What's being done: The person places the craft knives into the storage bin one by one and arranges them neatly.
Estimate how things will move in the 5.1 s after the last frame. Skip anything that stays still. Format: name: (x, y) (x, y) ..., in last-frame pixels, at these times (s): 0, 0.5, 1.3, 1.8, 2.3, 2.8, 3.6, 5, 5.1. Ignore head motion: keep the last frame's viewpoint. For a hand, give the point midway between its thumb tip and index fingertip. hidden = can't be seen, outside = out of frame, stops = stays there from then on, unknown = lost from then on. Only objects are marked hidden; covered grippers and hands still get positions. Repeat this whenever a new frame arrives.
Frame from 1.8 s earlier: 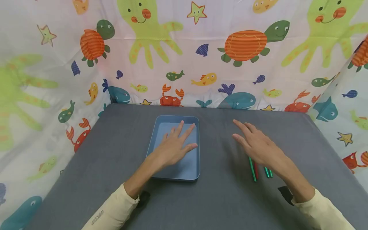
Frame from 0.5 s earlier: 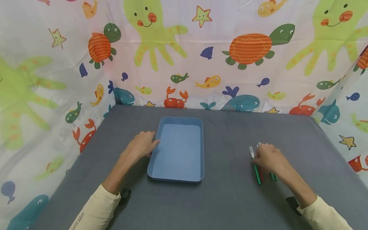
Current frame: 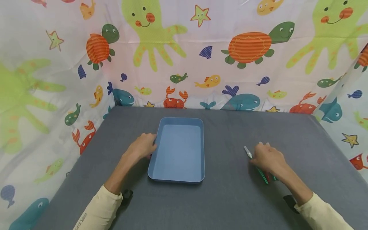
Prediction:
green craft knife with clear cap: (256, 165) (253, 156) (233, 148) (219, 145) (194, 149) (176, 155) (161, 163) stops
right hand: (254, 161) (251, 156) (232, 145) (218, 143) (195, 147) (175, 152) (162, 159) (181, 149) (190, 147)

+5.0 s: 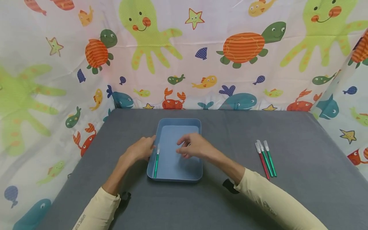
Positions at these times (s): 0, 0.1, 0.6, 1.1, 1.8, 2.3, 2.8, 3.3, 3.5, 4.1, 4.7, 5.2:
red craft knife with clear cap: (262, 161) (262, 161) (262, 161) (262, 161) (262, 161) (260, 160) (259, 159) (255, 152) (250, 150) (232, 146) (212, 146) (187, 152)
right hand: (179, 148) (187, 146) (223, 142) (252, 143) (265, 157) (260, 160) (257, 157) (253, 150) (248, 147) (230, 143) (210, 143) (186, 148)

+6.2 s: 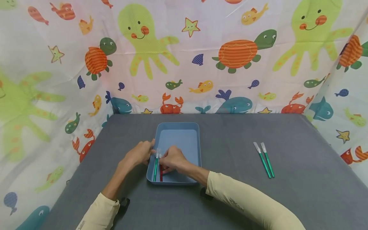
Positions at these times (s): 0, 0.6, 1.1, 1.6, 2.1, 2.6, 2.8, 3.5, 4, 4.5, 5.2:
green craft knife with clear cap: (262, 160) (262, 160) (262, 160) (262, 160) (262, 160) (262, 160) (262, 160) (262, 160) (263, 158) (259, 153) (234, 145)
right hand: (161, 163) (160, 165) (161, 165) (174, 151) (210, 142) (244, 144) (256, 148) (263, 157) (263, 157) (257, 153) (233, 143)

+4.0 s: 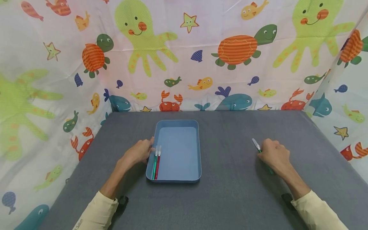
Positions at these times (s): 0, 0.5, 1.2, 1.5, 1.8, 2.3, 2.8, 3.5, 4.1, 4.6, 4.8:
green craft knife with clear cap: (263, 156) (259, 151) (234, 142) (222, 141) (210, 143) (189, 152) (170, 162) (162, 163) stops
right hand: (263, 155) (257, 151) (232, 140) (221, 139) (211, 140) (190, 150) (171, 161) (163, 162) (165, 167) (171, 160) (180, 156)

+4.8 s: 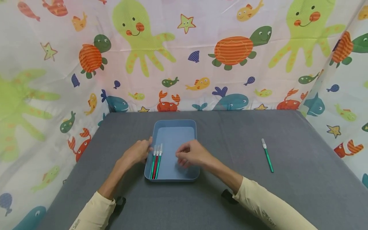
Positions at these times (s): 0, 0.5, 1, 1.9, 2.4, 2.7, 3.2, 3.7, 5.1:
green craft knife with clear cap: (267, 155) (267, 155) (267, 155) (267, 155) (265, 155) (259, 150) (236, 147) (198, 150) (161, 162)
right hand: (178, 156) (213, 144) (260, 144) (267, 153) (265, 153) (259, 148) (235, 144) (199, 146) (164, 161)

